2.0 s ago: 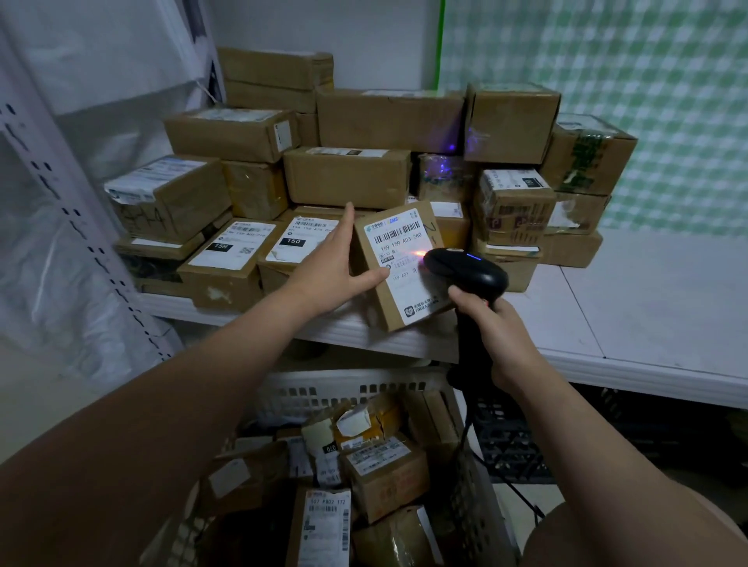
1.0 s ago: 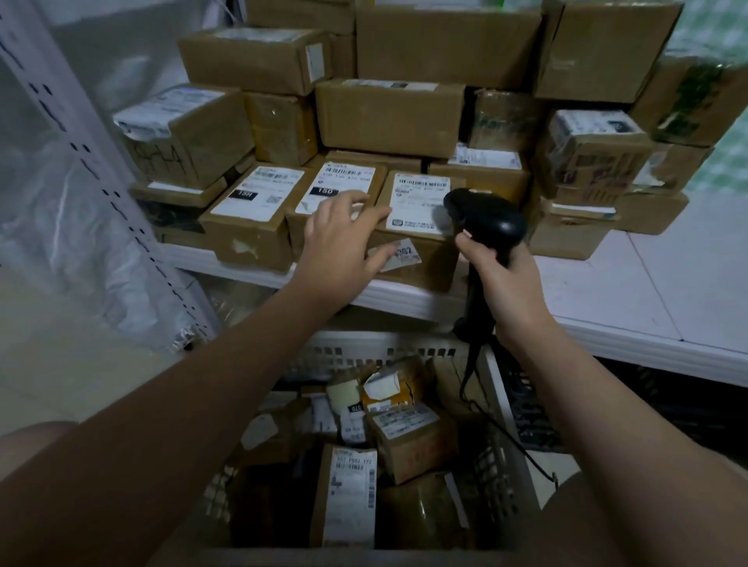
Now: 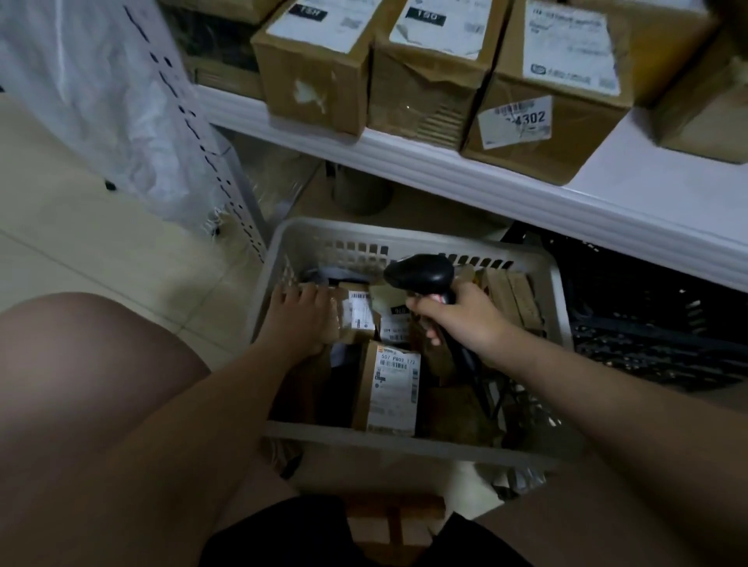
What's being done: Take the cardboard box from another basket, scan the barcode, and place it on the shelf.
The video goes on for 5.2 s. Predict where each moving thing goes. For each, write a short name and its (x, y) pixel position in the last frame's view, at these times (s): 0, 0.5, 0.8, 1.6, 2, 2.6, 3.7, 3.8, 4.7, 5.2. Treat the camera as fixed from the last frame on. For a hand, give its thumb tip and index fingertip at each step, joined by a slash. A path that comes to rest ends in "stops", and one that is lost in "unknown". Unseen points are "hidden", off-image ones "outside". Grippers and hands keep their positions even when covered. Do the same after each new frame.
black barcode scanner: (430, 288) (491, 246) (502, 258) (466, 297) (464, 296) (460, 300) outside outside outside outside
cardboard box with blank side sticker: (306, 327) (412, 282) (415, 288) (347, 256) (337, 249) (323, 244) outside outside (703, 95) (681, 106)
left hand: (329, 331)/(326, 277) (416, 326)/(396, 231) (443, 350)/(424, 252) (351, 280)/(338, 249) (343, 279)/(332, 248) (336, 272)/(319, 243) outside outside (658, 99)/(669, 55) (667, 104)/(675, 37)
right hand: (408, 303)/(411, 302) (445, 224)/(441, 227) (447, 248)/(453, 235) (422, 302)/(434, 315) (426, 303)/(433, 314) (422, 310)/(425, 306) outside outside outside outside

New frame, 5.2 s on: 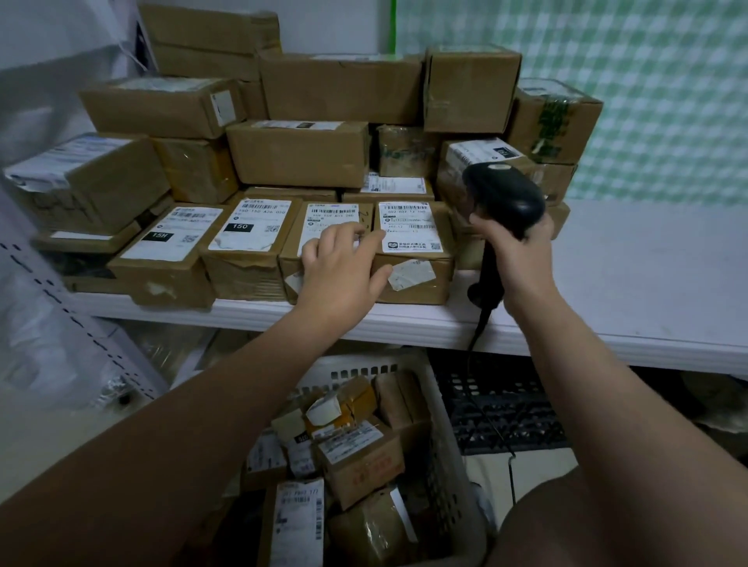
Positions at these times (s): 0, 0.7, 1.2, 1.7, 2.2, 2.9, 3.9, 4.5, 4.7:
black barcode scanner: (503, 217) (471, 276) (417, 409) (399, 403) (364, 399) (370, 382) (297, 428) (303, 425) (297, 424)
orange-taped box labeled 122: (339, 407) (339, 407) (339, 407) (352, 397) (296, 412) (304, 374) (232, 384) (219, 387) (235, 388)
left hand: (387, 259)/(380, 222) (363, 310)/(363, 282) (333, 441)/(327, 394) (343, 418)/(336, 384) (273, 451)/(241, 398) (270, 472)/(249, 386) (223, 427)/(218, 427) (214, 426)/(207, 420) (227, 436)/(220, 426)
right hand: (467, 218)/(509, 203) (436, 284)/(465, 249) (399, 423)/(407, 428) (383, 414)/(391, 415) (338, 418)/(342, 405) (327, 382)/(330, 382) (271, 445)/(282, 452) (276, 438)/(286, 450) (271, 448)/(275, 444)

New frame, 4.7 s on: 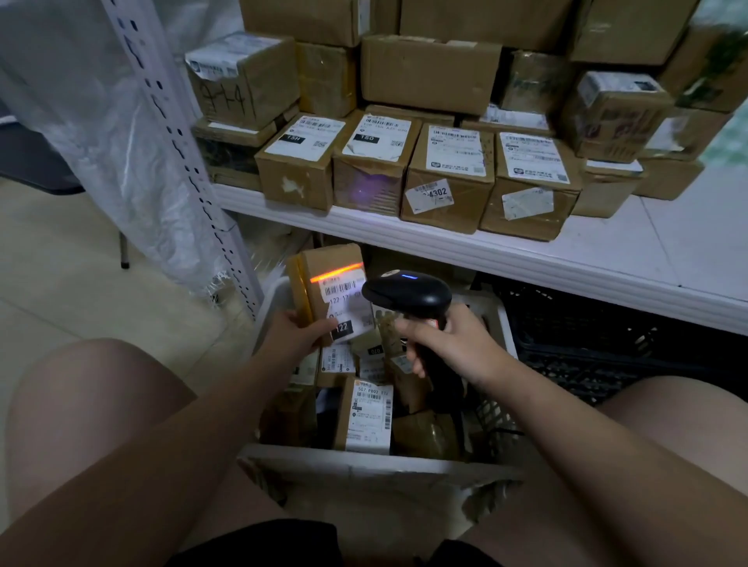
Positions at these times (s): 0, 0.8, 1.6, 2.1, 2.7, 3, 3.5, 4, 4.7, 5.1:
black barcode scanner: (418, 311) outside outside (673, 252) (496, 357) (464, 362) (447, 338) (441, 308) (465, 262) (476, 222)
orange-taped box labeled 122: (331, 292) (673, 134) (666, 211) (675, 201) stops
cardboard box with red print and green-marked label: (411, 381) (411, 381) (411, 381) (411, 381) (426, 378) (418, 380) (395, 358) (374, 323) (405, 321) (390, 261)
left hand: (337, 322)/(327, 315) (637, 158)/(601, 138) (618, 200)/(610, 167) (539, 252)/(531, 240) (414, 364)/(406, 373) (419, 359)/(391, 362) (398, 346)/(380, 328) (340, 302)/(352, 305) (373, 287)/(377, 268) (395, 314)/(391, 290)
right hand: (395, 325)/(397, 324) (702, 182)/(730, 156) (708, 223)/(727, 222) (637, 257)/(646, 258) (476, 367)/(476, 361) (446, 360)/(448, 365) (427, 346)/(432, 336) (414, 318)/(419, 301) (432, 292)/(429, 260) (426, 245)/(435, 216)

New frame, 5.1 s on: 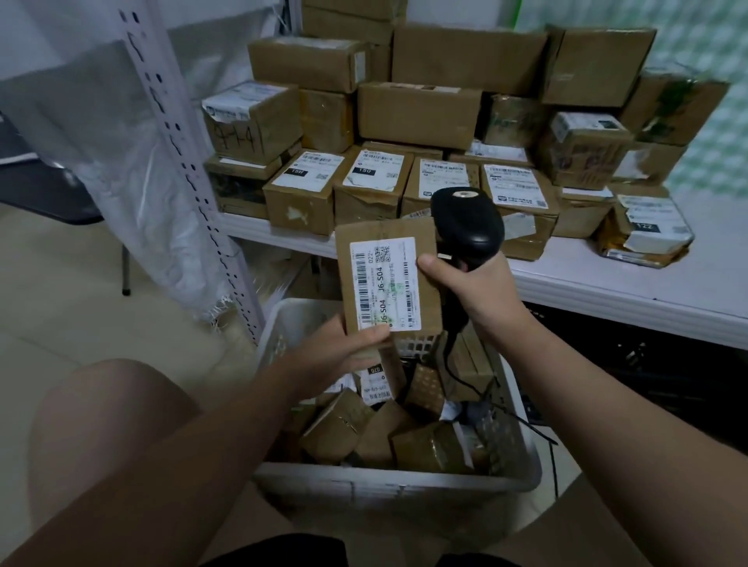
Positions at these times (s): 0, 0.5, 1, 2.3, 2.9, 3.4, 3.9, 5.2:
black barcode scanner: (465, 243) (414, 327) (427, 332) (652, 271) (675, 263) (688, 258) (668, 238) (641, 286)
cardboard box with red print and green-marked label: (388, 281) (335, 317) (338, 308) (565, 234) (608, 260) (605, 261) (595, 264) (598, 247)
left hand: (395, 328)/(390, 307) (321, 329)/(301, 316) (319, 315)/(300, 304) (532, 256)/(504, 233) (586, 284)/(582, 248) (590, 294)/(589, 276) (619, 301)/(637, 245) (514, 319)/(509, 303)
right hand: (422, 264)/(429, 238) (393, 344)/(398, 334) (405, 347)/(405, 335) (589, 275)/(601, 250) (636, 268)/(642, 257) (645, 285)/(668, 279) (638, 247)/(640, 239) (600, 303)/(612, 289)

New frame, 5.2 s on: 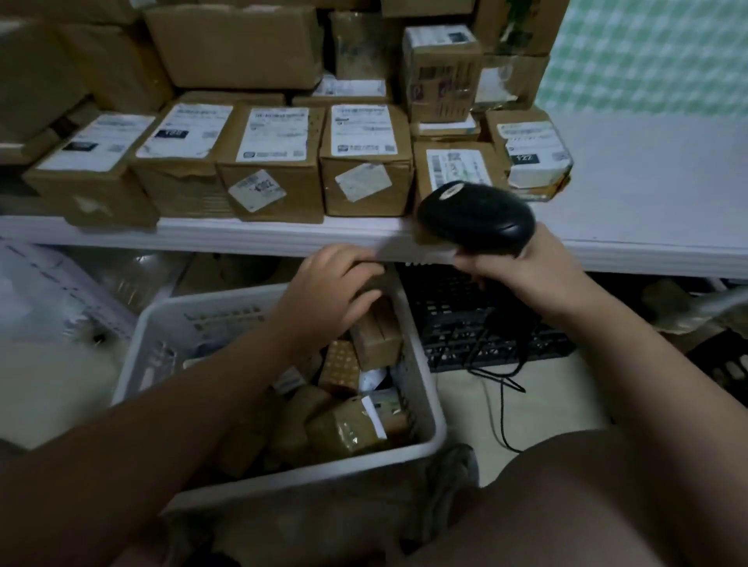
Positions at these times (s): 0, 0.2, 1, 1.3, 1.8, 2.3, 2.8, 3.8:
black barcode scanner: (485, 236) (400, 320) (384, 341) (343, 325) (310, 300) (273, 307) (274, 308) (130, 103)
small taped box labeled 070: (347, 427) (347, 427) (318, 374) (277, 327) (241, 316) (199, 317) (198, 312) outside
left hand: (377, 291)/(375, 271) (335, 360)/(337, 350) (317, 402)/(318, 348) (281, 370)/(265, 299) (239, 313)/(252, 310) (205, 323)/(204, 313) (206, 316)/(205, 307) (96, 143)/(19, 59)
right hand: (449, 261)/(456, 245) (381, 345)/(384, 336) (367, 357)/(372, 358) (298, 296)/(306, 321) (271, 318)/(266, 302) (246, 321)/(257, 324) (246, 320)/(252, 319) (82, 94)/(81, 94)

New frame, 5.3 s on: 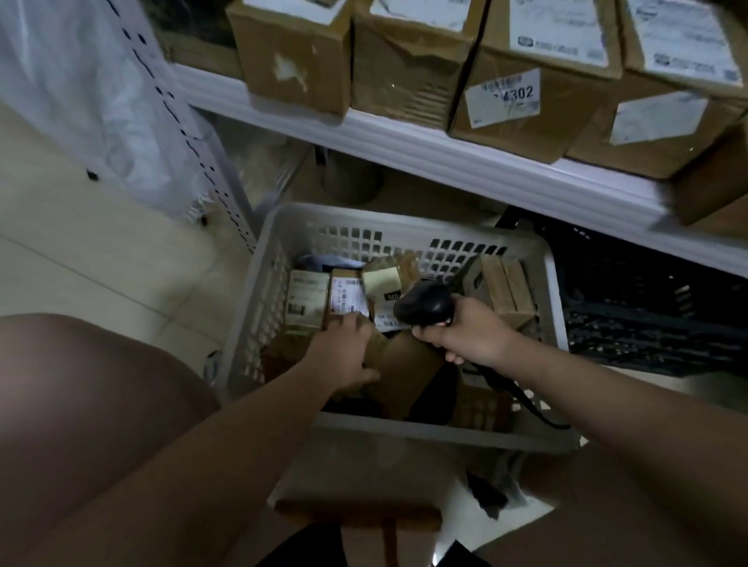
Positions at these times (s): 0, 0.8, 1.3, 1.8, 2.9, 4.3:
black barcode scanner: (432, 313) (447, 301) (536, 253) (632, 166) (632, 109) (701, 119)
cardboard box labeled 507 P802: (360, 353) (361, 326) (457, 258) (633, 13) outside (398, 3)
left hand: (380, 370)/(367, 319) (371, 352)/(357, 290) (431, 308)/(414, 189) (462, 121)/(511, 43) (406, 71)/(310, 40) (391, 79)/(305, 33)
right hand: (412, 327)/(419, 314) (418, 307)/(425, 314) (484, 230)/(462, 220) (536, 180)/(547, 131) (552, 114)/(559, 123) (609, 129)/(615, 95)

